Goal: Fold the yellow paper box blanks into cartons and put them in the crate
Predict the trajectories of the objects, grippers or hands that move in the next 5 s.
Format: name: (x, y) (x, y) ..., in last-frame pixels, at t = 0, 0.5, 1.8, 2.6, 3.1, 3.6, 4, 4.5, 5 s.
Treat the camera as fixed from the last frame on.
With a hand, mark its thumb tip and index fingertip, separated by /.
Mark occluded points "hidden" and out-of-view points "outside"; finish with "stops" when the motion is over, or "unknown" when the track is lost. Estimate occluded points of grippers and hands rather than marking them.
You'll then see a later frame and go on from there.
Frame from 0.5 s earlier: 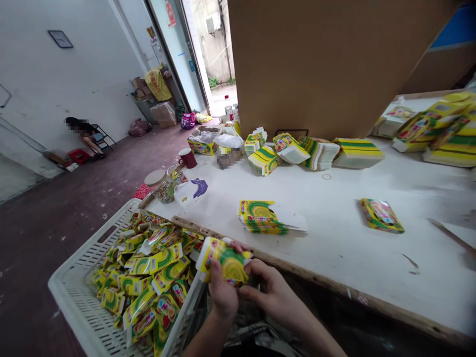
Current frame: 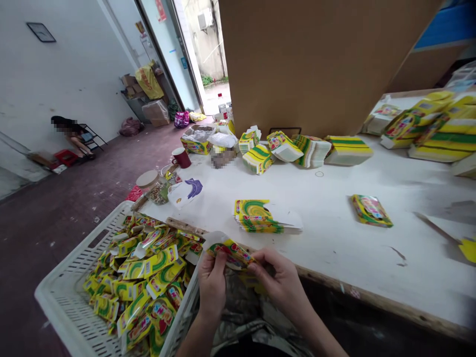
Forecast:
yellow paper carton: (232, 254) (249, 267) hidden hidden hidden hidden hidden hidden hidden
yellow paper carton: (257, 211) (257, 211) (257, 211) (256, 210) (233, 242) (228, 265) (223, 260) (242, 244) (252, 264)
left hand: (221, 248)/(225, 241) (259, 287)/(246, 250) unknown
right hand: (254, 261)/(251, 265) (265, 271)/(267, 244) unknown

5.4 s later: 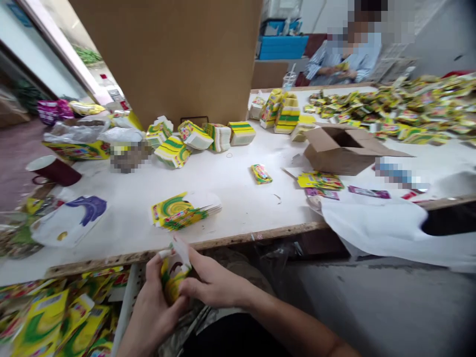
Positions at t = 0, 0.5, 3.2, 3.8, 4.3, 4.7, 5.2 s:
yellow paper carton: (173, 276) (184, 279) hidden hidden hidden hidden hidden
yellow paper carton: hidden hidden (132, 292) (135, 235) (170, 212) (171, 207) (136, 268)
right hand: (175, 288)/(164, 251) (189, 285)/(173, 280) (170, 258)/(175, 246) (162, 249)/(140, 234) (184, 215)/(176, 209) (185, 208)/(183, 196) (166, 254)/(163, 250)

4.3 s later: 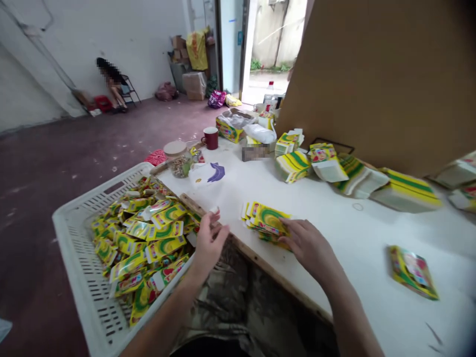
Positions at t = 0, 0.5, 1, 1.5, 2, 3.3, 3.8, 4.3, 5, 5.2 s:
yellow paper carton: (272, 220) (279, 217) (242, 251) (229, 256) (225, 258) (279, 309) (267, 303) (287, 329) (291, 347) (286, 324)
left hand: (229, 224)/(219, 211) (228, 242)/(227, 236) (247, 258)/(256, 236) (214, 255)/(237, 241) (202, 244)/(234, 234) (286, 348)/(278, 289) (278, 331)/(263, 273) outside/(284, 294) outside/(289, 300) outside/(287, 290)
right hand: (284, 234)/(279, 222) (294, 231)/(298, 218) (265, 261)/(267, 256) (239, 278)/(248, 274) (231, 294)/(241, 283) (278, 293)/(274, 264) (270, 314)/(258, 301) (288, 347)/(277, 321) outside/(285, 345) (284, 337)/(274, 316)

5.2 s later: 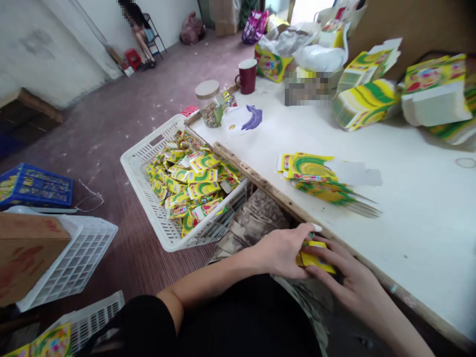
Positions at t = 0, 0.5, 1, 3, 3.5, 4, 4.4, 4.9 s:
yellow paper carton: (315, 256) (294, 229) (289, 220) hidden hidden hidden hidden hidden
yellow paper carton: (314, 167) (314, 167) (314, 167) (316, 166) (264, 179) (279, 188) (276, 214) (292, 224)
left hand: (318, 280)/(322, 232) (289, 244)/(293, 203) (279, 227)/(289, 200) (179, 152)/(174, 151) (249, 168)/(276, 162) (264, 179)/(274, 178) (283, 234)/(285, 185) (284, 240)/(292, 209)
right hand: (311, 264)/(302, 250) (298, 245)/(287, 232) (295, 236)/(284, 226) (331, 171)/(335, 163) (279, 192)/(283, 184) (281, 204)/(282, 192) (299, 222)/(281, 219) (292, 213)/(292, 192)

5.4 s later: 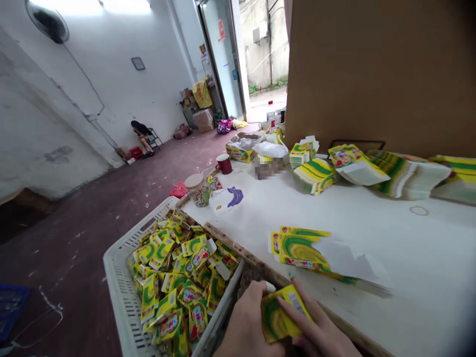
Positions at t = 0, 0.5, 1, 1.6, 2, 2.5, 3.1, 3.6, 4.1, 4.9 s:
yellow paper carton: (284, 312) (277, 307) (222, 261) hidden hidden hidden hidden hidden hidden hidden
yellow paper carton: (305, 250) (305, 250) (305, 250) (293, 270) (270, 287) (293, 291) (290, 321) (293, 322) (283, 303) (283, 301)
left hand: (289, 344)/(278, 300) (284, 333)/(273, 288) (233, 282)/(213, 253) (273, 303)/(272, 261) (247, 301)/(273, 271) (279, 291)/(279, 274) outside/(295, 299) outside/(302, 305) (291, 327)/(277, 278) (283, 318)/(271, 275)
right hand: (298, 326)/(282, 299) (295, 322)/(281, 307) (301, 286)/(300, 259) (316, 293)/(307, 266) (287, 324)/(283, 296) (305, 312)/(294, 300) (304, 329)/(286, 299) (296, 335)/(286, 282) (303, 321)/(283, 303) (292, 318)/(295, 269)

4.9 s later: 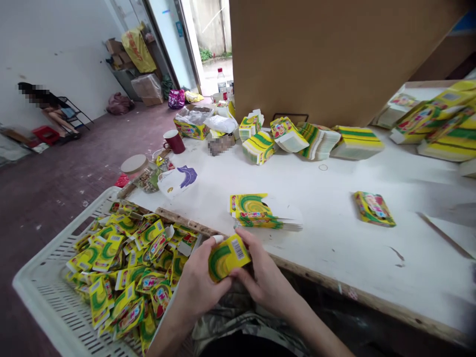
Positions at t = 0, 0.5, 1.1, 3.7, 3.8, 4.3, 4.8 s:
yellow paper carton: (253, 206) (254, 203) (205, 255) hidden hidden hidden hidden
left hand: (230, 270)/(219, 240) (198, 257)/(190, 242) (175, 272)/(212, 240) unknown
right hand: (235, 268)/(236, 229) (269, 214)/(266, 199) (221, 291)/(220, 257) unknown

